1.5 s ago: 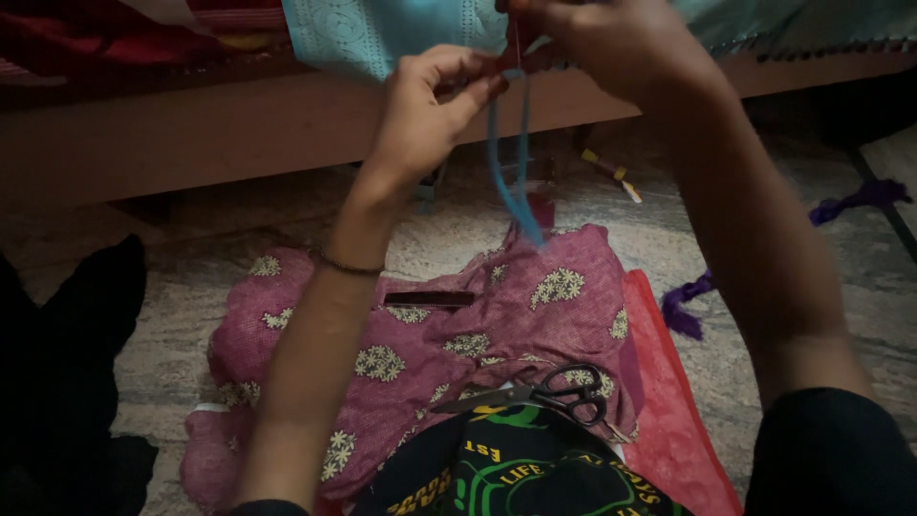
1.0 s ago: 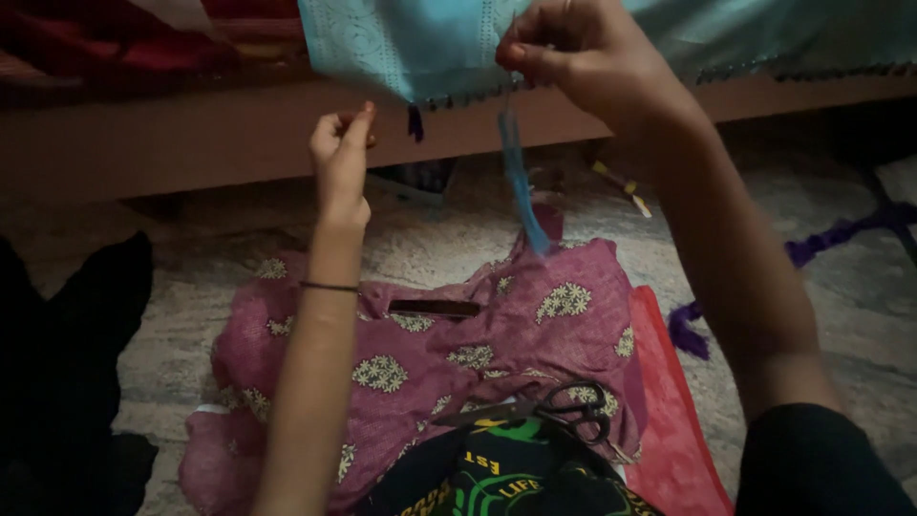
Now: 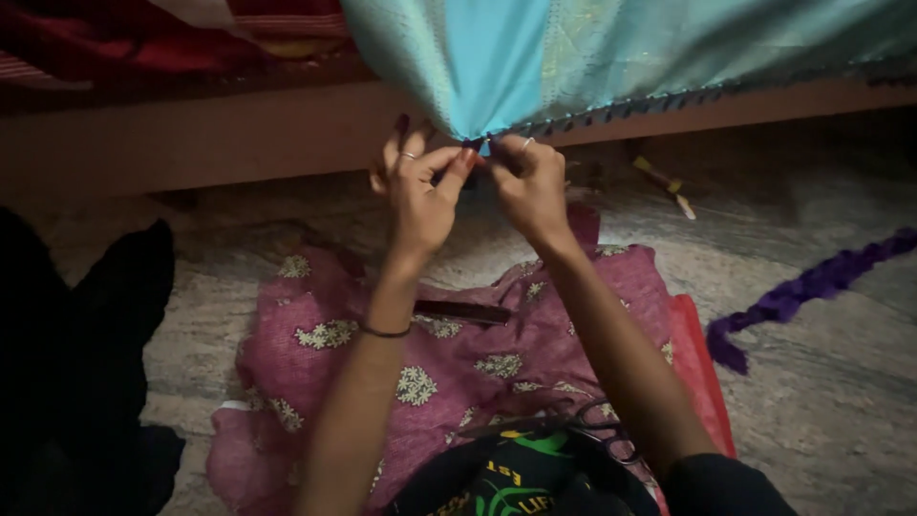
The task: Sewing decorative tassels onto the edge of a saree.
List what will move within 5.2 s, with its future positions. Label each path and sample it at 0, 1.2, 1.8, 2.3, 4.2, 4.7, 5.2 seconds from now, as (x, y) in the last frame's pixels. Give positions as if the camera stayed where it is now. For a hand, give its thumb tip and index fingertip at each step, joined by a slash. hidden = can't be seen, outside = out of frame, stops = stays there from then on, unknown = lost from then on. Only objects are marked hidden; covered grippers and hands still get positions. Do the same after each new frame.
light blue saree: (559, 57) (533, 82) (540, 82) (537, 85) (537, 111) (586, 138) (570, 122)

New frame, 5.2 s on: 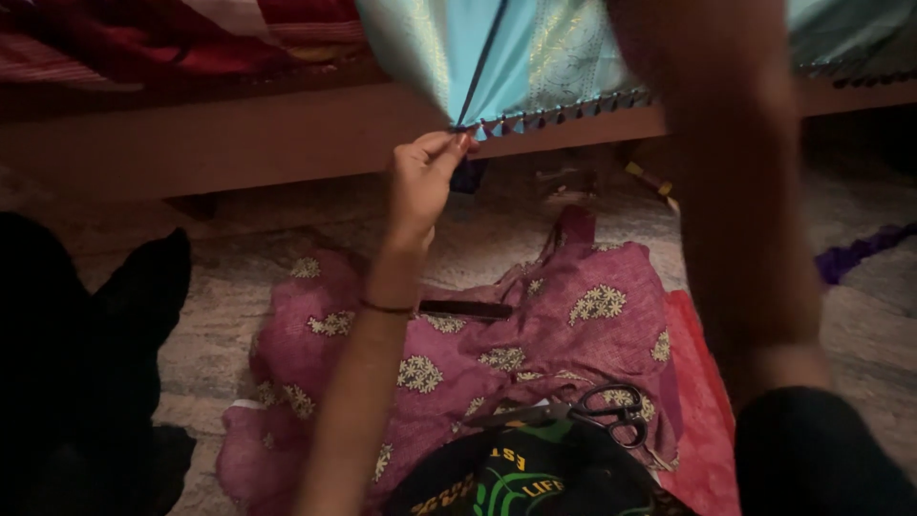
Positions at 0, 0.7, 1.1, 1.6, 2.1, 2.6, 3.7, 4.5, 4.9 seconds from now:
light blue saree: (559, 54) (547, 58) (556, 62) (568, 62) (559, 78) (554, 78) (573, 29) (573, 35) (565, 42)
blue thread bundle with needle: (483, 64) (453, 170) (462, 163) (475, 134) (487, 195) (463, 172) (471, 185) (468, 197) (460, 178)
dark brown comb: (466, 308) (466, 308) (466, 308) (466, 308) (466, 308) (500, 292) (534, 165) (526, 161) (525, 150)
left hand: (467, 142)/(478, 146) (455, 146)/(470, 147) (459, 159)/(470, 168) (461, 111)/(470, 120) (468, 124)/(477, 132) (473, 121)/(482, 134) (468, 120)/(480, 126) (475, 124)/(486, 134) (478, 126)/(482, 146)
right hand: (550, 70)/(516, 78) (508, 165)/(489, 192) (461, 128)/(463, 136) (477, 143)/(465, 142) (484, 259)/(484, 249) (520, 259)/(513, 256) (571, 194)/(556, 172) (550, 170)/(528, 156) (556, 157)/(536, 141)

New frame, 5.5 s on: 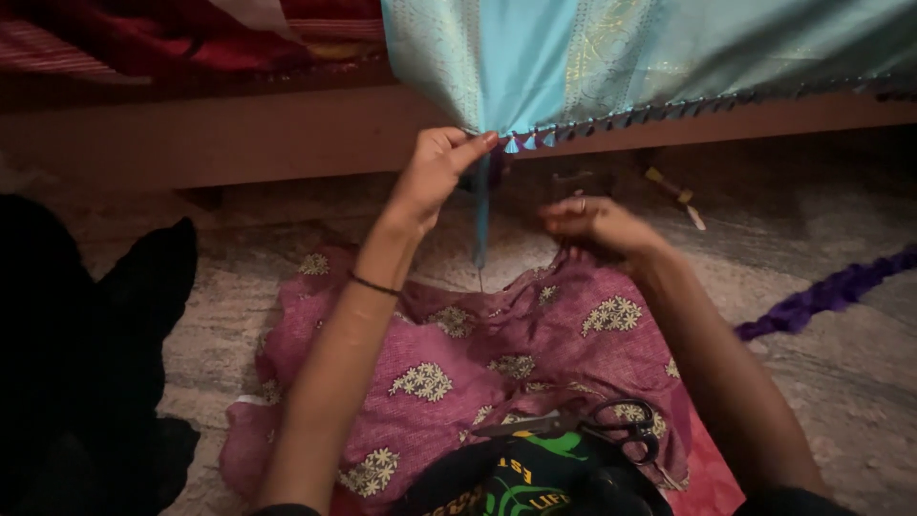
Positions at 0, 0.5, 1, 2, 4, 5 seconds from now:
light blue saree: (587, 60) (594, 39) (636, 5) (652, 1) outside (607, 7)
blue thread bundle with needle: (481, 215) (482, 158) (493, 156) hidden (466, 184) (458, 195)
dark brown comb: (542, 232) (544, 327) stops
left hand: (492, 137)/(502, 153) (485, 154)/(492, 148) (473, 141)/(483, 145) (487, 149)/(489, 143) (473, 134)/(472, 135) (466, 130)/(468, 133)
right hand: (553, 232)/(540, 223) (524, 154)/(508, 150) (496, 159)/(484, 155) outside (684, 350)/(653, 364) unknown

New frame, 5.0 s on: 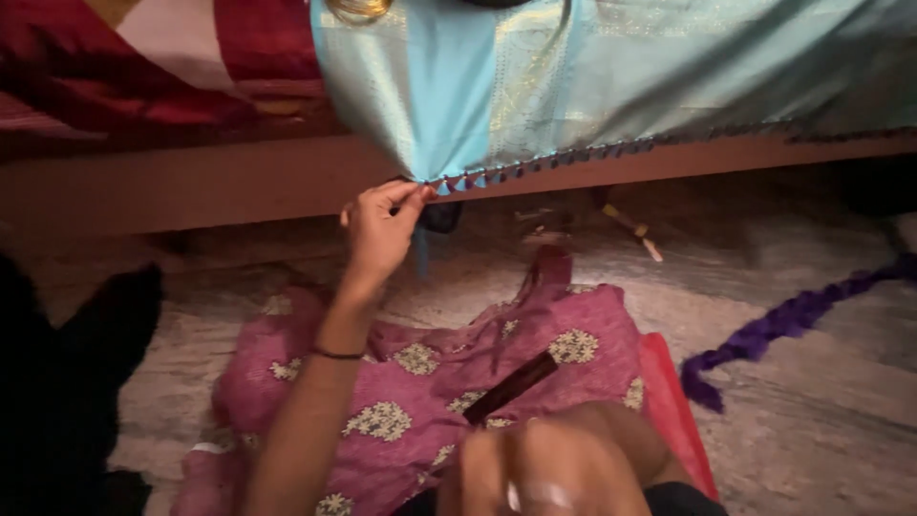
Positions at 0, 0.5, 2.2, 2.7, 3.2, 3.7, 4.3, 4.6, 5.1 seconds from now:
light blue saree: (552, 75) (555, 76) (559, 78) (561, 74) (568, 69) (584, 67) (574, 68) (561, 78) (541, 86)
blue thread bundle with needle: (421, 251) (427, 236) (437, 243) (438, 247) (440, 240) (437, 241) (434, 243) (432, 243) hidden
left hand: (425, 188)/(428, 189) (430, 189)/(427, 188) (438, 190)/(441, 188) (431, 189)/(444, 190) (441, 188)/(449, 189) (447, 193)/(447, 191) (434, 197)/(428, 191) stops

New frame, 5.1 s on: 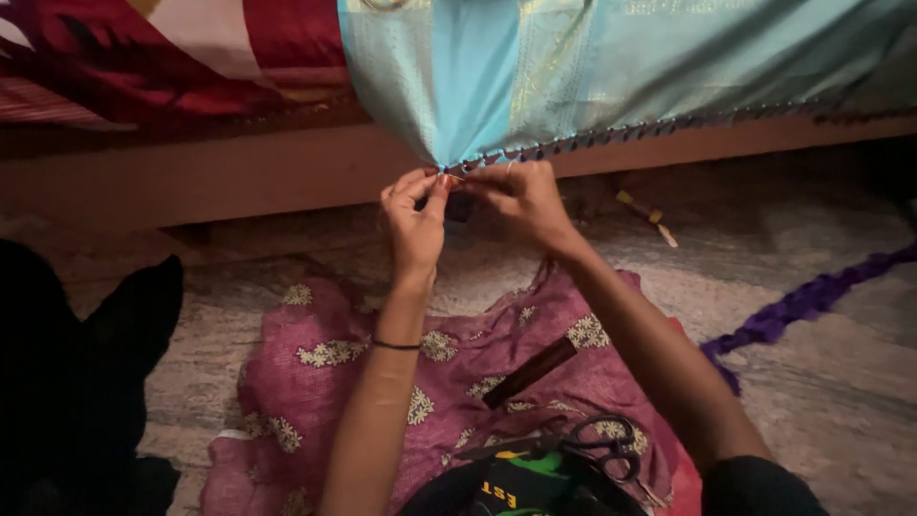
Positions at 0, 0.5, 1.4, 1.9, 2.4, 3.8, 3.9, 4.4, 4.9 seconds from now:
light blue saree: (566, 69) (565, 68) (572, 58) (559, 78) (567, 66) (581, 56) (582, 59) (583, 61) (572, 71)
left hand: (447, 182)/(449, 180) (450, 179)/(450, 174) (450, 178)/(440, 174) (444, 182)/(452, 175) (449, 186)/(445, 177) (452, 180)/(445, 183) (453, 182)/(446, 190) (453, 183)/(448, 188) (464, 193)/(468, 172)
right hand: (475, 187)/(467, 173) (500, 171)/(472, 159) (420, 165)/(412, 154) (465, 185)/(457, 170) (415, 151)/(413, 150) (467, 189)/(468, 174) (468, 179)/(471, 165) (470, 178)/(464, 176) (467, 171)/(461, 172)

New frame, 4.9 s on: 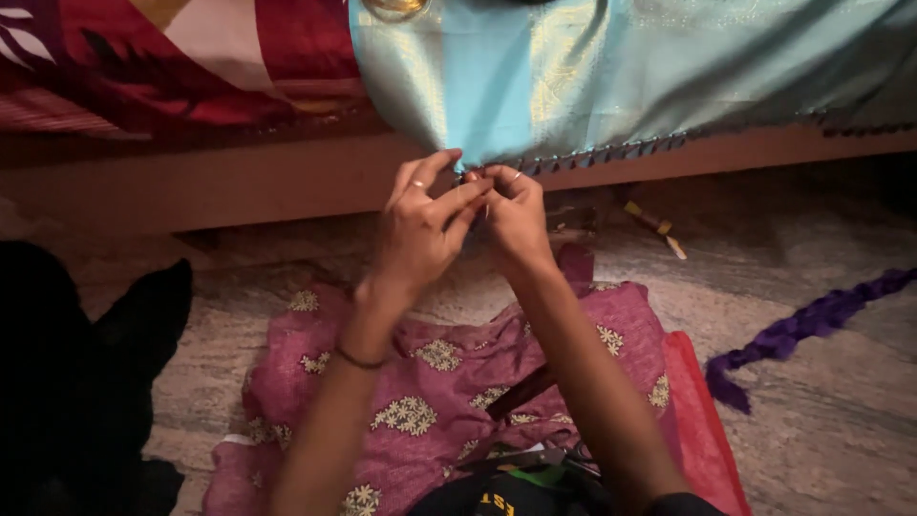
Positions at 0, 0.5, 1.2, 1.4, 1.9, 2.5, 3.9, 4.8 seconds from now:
light blue saree: (580, 79) (582, 76) (601, 68) (601, 68) (585, 79) (567, 74) (572, 71) (585, 67)
thin gold thread strand: (470, 178) (465, 183) (472, 173) (455, 176) (461, 172) (474, 178) (462, 155) (475, 165)
left hand: (471, 197)/(476, 175) (455, 175)/(451, 167) (466, 178)/(460, 175) (467, 171)/(461, 159) (450, 165)/(441, 168) (464, 178)/(463, 174) (451, 154)/(446, 153) (469, 147)/(467, 181)
right hand: (476, 176)/(470, 177) (475, 189)/(473, 187) (479, 181)/(475, 166) (472, 185)/(481, 163) (487, 178)/(486, 175) (484, 183)/(482, 182) (478, 163)/(481, 161) (498, 159)/(501, 157)

